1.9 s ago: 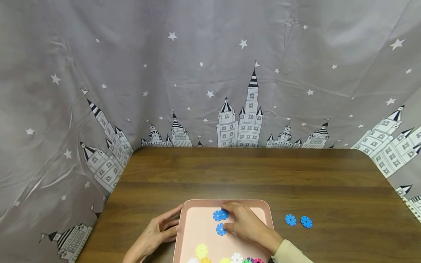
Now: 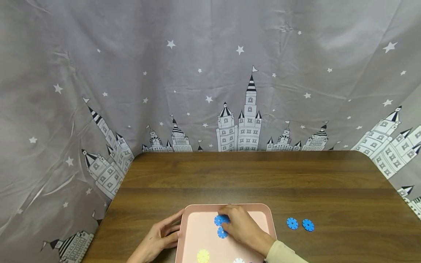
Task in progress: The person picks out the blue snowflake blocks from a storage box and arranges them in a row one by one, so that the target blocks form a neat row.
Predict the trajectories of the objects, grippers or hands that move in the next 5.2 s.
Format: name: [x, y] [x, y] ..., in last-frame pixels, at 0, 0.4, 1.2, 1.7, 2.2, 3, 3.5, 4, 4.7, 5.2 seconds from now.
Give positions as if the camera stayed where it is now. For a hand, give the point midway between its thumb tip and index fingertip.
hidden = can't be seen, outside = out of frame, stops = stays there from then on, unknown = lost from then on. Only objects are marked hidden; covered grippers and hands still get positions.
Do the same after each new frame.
blue snowflake block: [225, 219] [229, 219] [251, 213] [267, 210] [282, 211] [309, 216] [325, 219] [331, 221] [327, 223] [327, 223]
right hand: [214, 216] [218, 216] [240, 210] [255, 206] [270, 207] [297, 212] [312, 215] [319, 217] [315, 219] [314, 220]

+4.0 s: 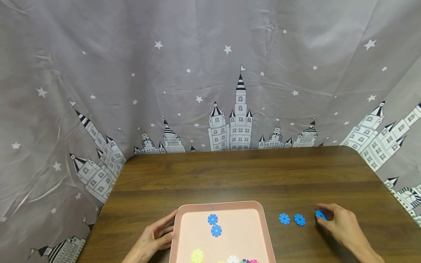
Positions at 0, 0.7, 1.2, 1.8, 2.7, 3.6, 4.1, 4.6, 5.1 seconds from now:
right hand: [309, 212] [306, 214] [305, 215] [289, 203] [235, 210] [210, 224] [207, 230] stops

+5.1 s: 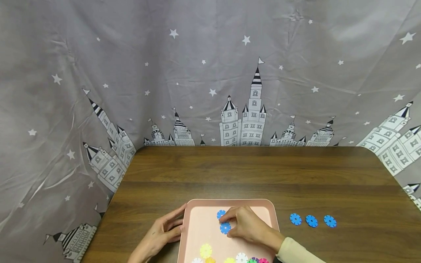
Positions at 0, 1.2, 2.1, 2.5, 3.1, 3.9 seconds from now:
blue snowflake block: [226, 228] [227, 226] [267, 205] [291, 202] [331, 208] [346, 218]
right hand: [216, 227] [217, 224] [257, 203] [279, 200] [318, 205] [334, 215]

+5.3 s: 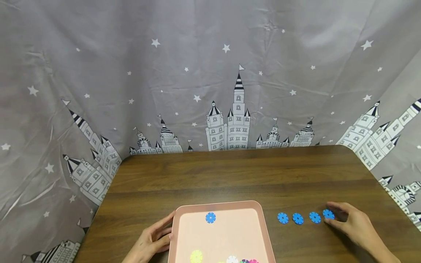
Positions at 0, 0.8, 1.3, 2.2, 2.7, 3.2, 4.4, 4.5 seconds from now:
right hand: [316, 211] [270, 199] [242, 203] [226, 211] [220, 215] [213, 217] [197, 221] [196, 222]

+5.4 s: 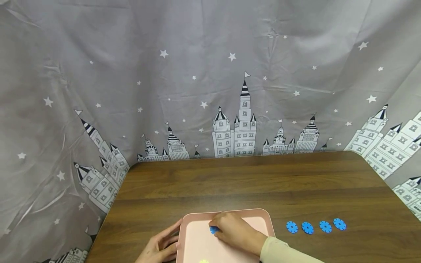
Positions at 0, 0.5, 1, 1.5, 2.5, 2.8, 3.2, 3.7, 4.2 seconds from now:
blue snowflake block: [214, 229] [215, 229] [216, 230] [216, 231] [217, 231] [217, 230] [217, 231] [219, 230] [234, 223]
right hand: [206, 230] [207, 230] [206, 230] [207, 232] [206, 230] [206, 230] [208, 231] [208, 230] [222, 222]

